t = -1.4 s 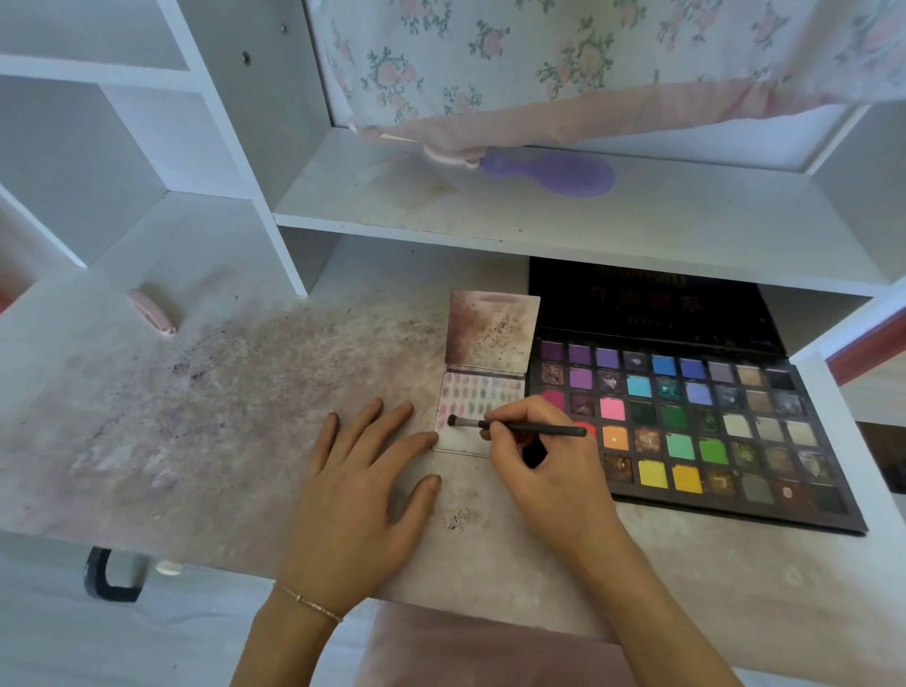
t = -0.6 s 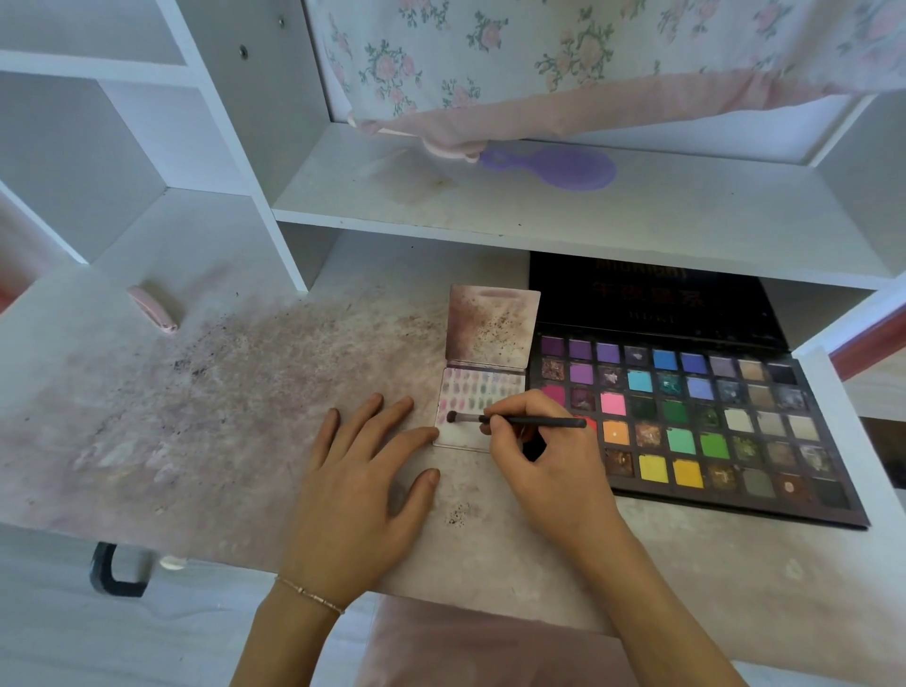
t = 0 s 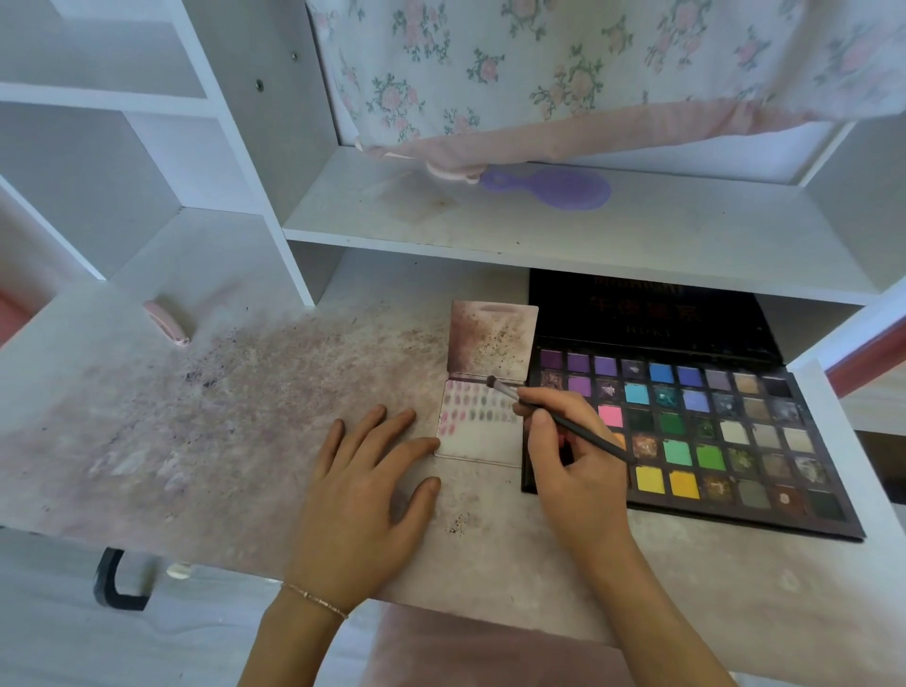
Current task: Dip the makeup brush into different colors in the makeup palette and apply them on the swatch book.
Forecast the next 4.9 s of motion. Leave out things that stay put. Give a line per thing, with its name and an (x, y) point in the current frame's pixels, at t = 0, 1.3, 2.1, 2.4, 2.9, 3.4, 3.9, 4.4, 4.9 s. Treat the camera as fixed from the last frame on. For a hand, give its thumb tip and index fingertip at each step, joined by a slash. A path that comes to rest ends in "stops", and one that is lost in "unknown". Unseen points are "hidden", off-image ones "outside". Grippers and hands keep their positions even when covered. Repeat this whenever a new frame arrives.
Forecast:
black makeup brush: (558, 419) (704, 461) (560, 433) (532, 425) (523, 427) (522, 426) (521, 428) (575, 422) (751, 478)
left hand: (435, 478)/(435, 448) (441, 477)/(432, 451) (440, 480)/(435, 443) (440, 480)/(438, 450) (440, 480)/(438, 450) (439, 479)/(436, 452) (439, 479)/(436, 452) (443, 480)/(439, 448) (450, 456)/(435, 415)
right hand: (531, 411)/(516, 391) (644, 450)/(649, 451) (517, 428)/(522, 432) (497, 425)/(499, 431) (491, 430)/(488, 428) (490, 431)/(486, 427) (491, 429)/(484, 425) (540, 410)/(527, 395) (685, 447)/(690, 443)

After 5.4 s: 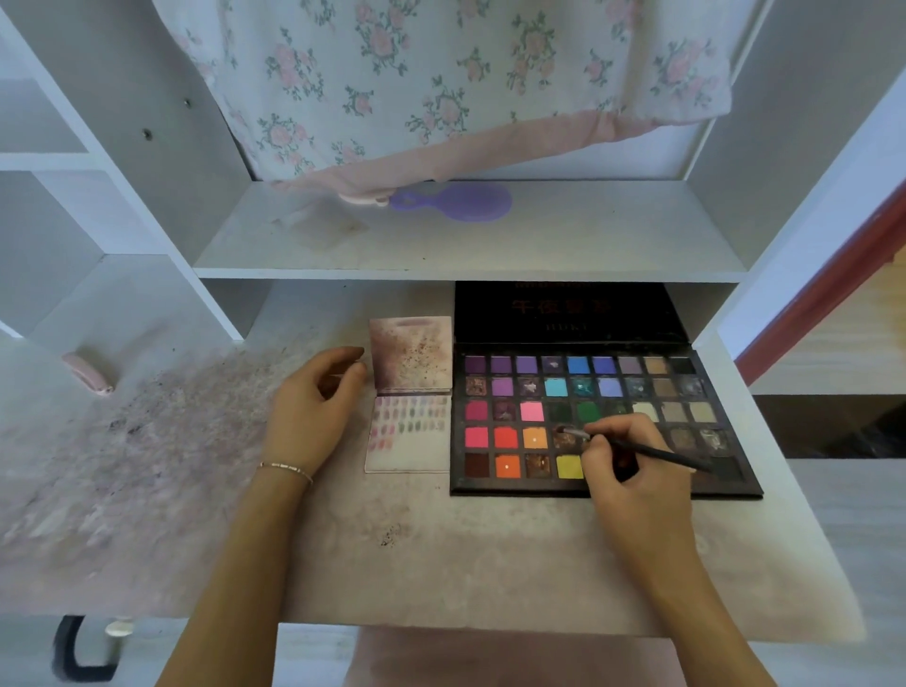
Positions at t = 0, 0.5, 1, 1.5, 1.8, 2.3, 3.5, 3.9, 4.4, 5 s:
black makeup brush: (633, 448) (633, 449) (635, 445) (480, 432) (457, 428) (456, 431) (455, 428) (490, 417) (627, 447) (661, 469)
left hand: (359, 364)/(364, 347) (368, 370)/(376, 367) (366, 370)/(374, 364) (367, 370)/(376, 364) (369, 369)/(377, 365) (369, 368)/(377, 364) (370, 369)/(378, 364) (372, 370)/(378, 365) (370, 369)/(374, 361) (367, 371)/(370, 362)
right hand: (583, 437)/(581, 436) (581, 441)/(579, 443) (579, 438)/(576, 434) (450, 426)/(440, 429) (430, 431)/(428, 431) (430, 433)/(428, 435) (430, 427)/(426, 433) (463, 409)/(447, 395) (574, 426)/(574, 421) (612, 454)/(610, 451)

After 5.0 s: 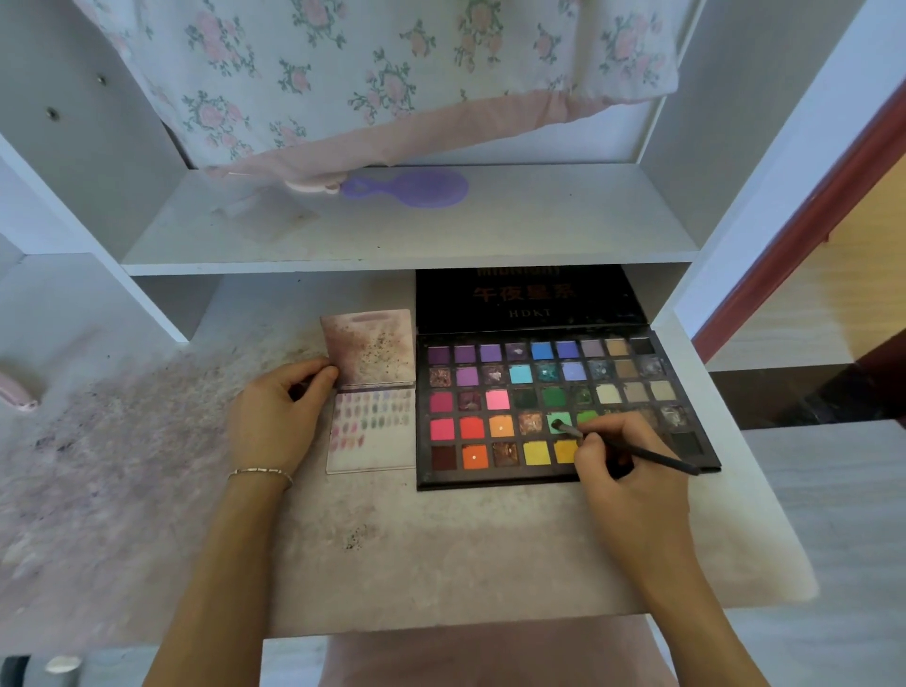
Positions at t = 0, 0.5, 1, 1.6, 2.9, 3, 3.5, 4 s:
black makeup brush: (626, 448) (629, 445) (576, 441) (426, 426) (426, 431) (426, 432) (451, 411) (537, 432)
right hand: (578, 436)/(576, 434) (582, 430)/(580, 430) (530, 430)/(524, 426) (399, 426)/(394, 428) (399, 432)/(396, 429) (397, 432)/(395, 431) (426, 406)/(410, 384) (505, 423)/(487, 406)

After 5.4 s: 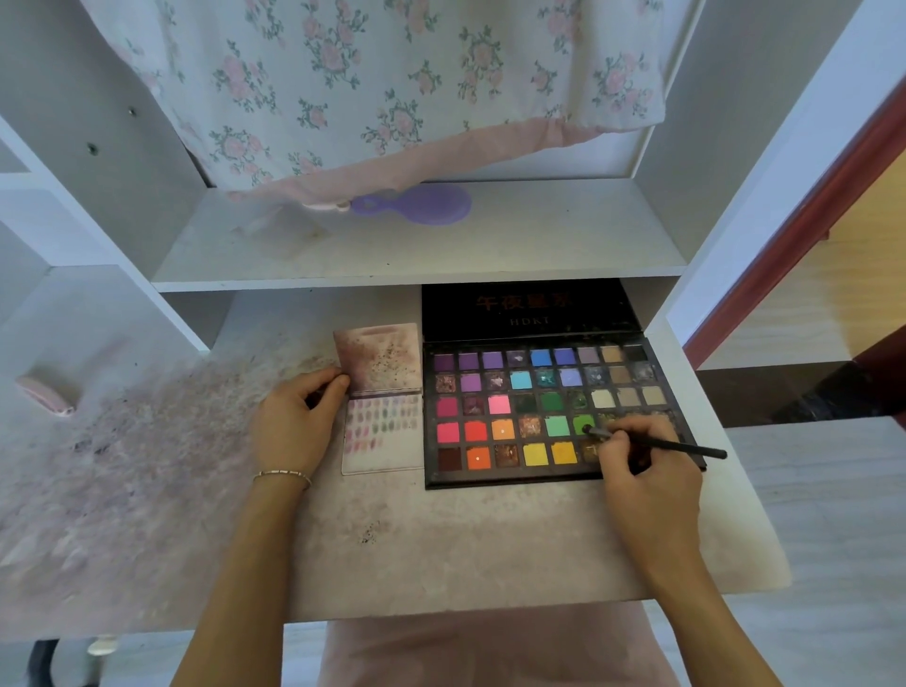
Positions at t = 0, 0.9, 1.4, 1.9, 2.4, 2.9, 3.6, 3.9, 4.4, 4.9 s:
black makeup brush: (655, 442) (476, 451) (441, 435) (438, 437) (437, 433) (439, 432) (525, 437) (615, 439) (687, 411) (673, 407)
right hand: (604, 432)/(601, 429) (440, 445)/(428, 437) (410, 434)/(405, 430) (408, 439)/(406, 438) (410, 434)/(405, 433) (413, 432)/(408, 431) (485, 421)/(473, 416) (569, 423)/(563, 410) (644, 407)/(632, 414) (633, 406)/(621, 414)

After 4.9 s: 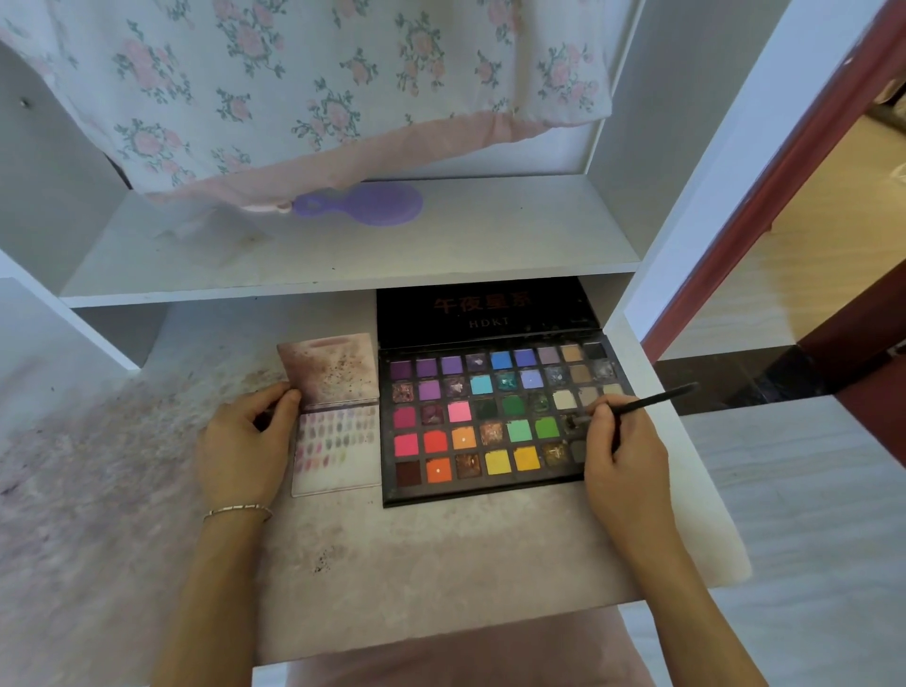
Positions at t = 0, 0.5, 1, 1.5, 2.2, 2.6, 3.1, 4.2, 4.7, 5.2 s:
black makeup brush: (633, 405) (630, 404) (579, 402) (409, 437) (397, 445) (397, 443) (398, 444) (534, 462) (671, 457) (664, 447)
right hand: (594, 407)/(582, 415) (591, 407)/(584, 410) (535, 404)/(525, 416) (368, 438)/(359, 445) (358, 443)/(355, 444) (359, 444)/(356, 442) (360, 442)/(355, 442) (489, 436)/(473, 427) (631, 430)/(621, 421) (625, 429)/(613, 422)

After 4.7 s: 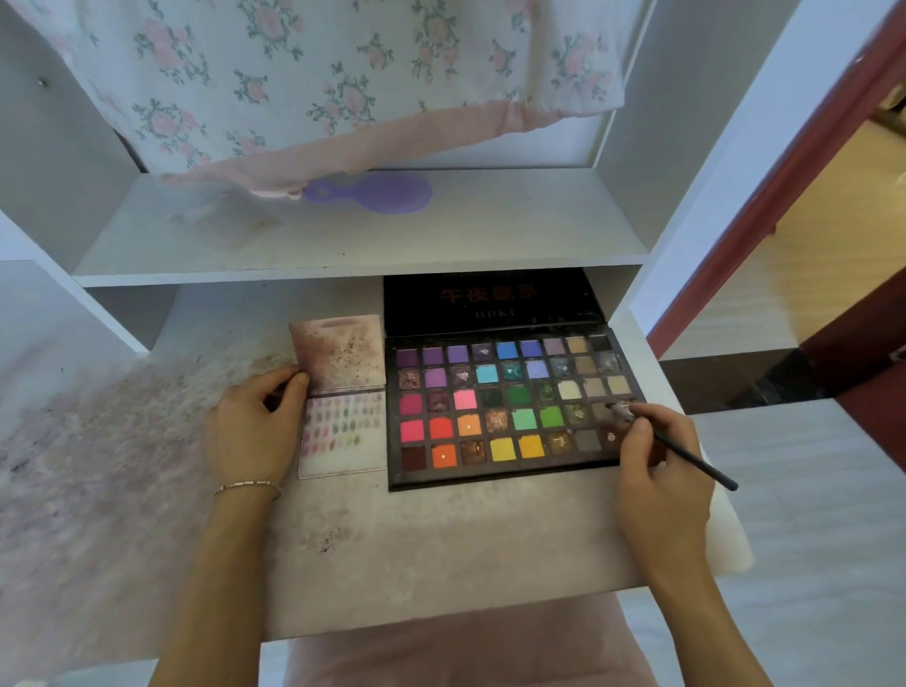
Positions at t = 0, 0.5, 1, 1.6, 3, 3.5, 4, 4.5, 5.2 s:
black makeup brush: (674, 446) (667, 437) (667, 436) (505, 426) (420, 420) (421, 419) (420, 419) (453, 411) (668, 441)
right hand: (635, 420)/(625, 410) (629, 419)/(617, 412) (630, 419)/(617, 413) (466, 422)/(461, 422) (398, 419)/(387, 425) (398, 420)/(387, 423) (399, 418)/(388, 424) (426, 408)/(409, 388) (634, 420)/(623, 407)

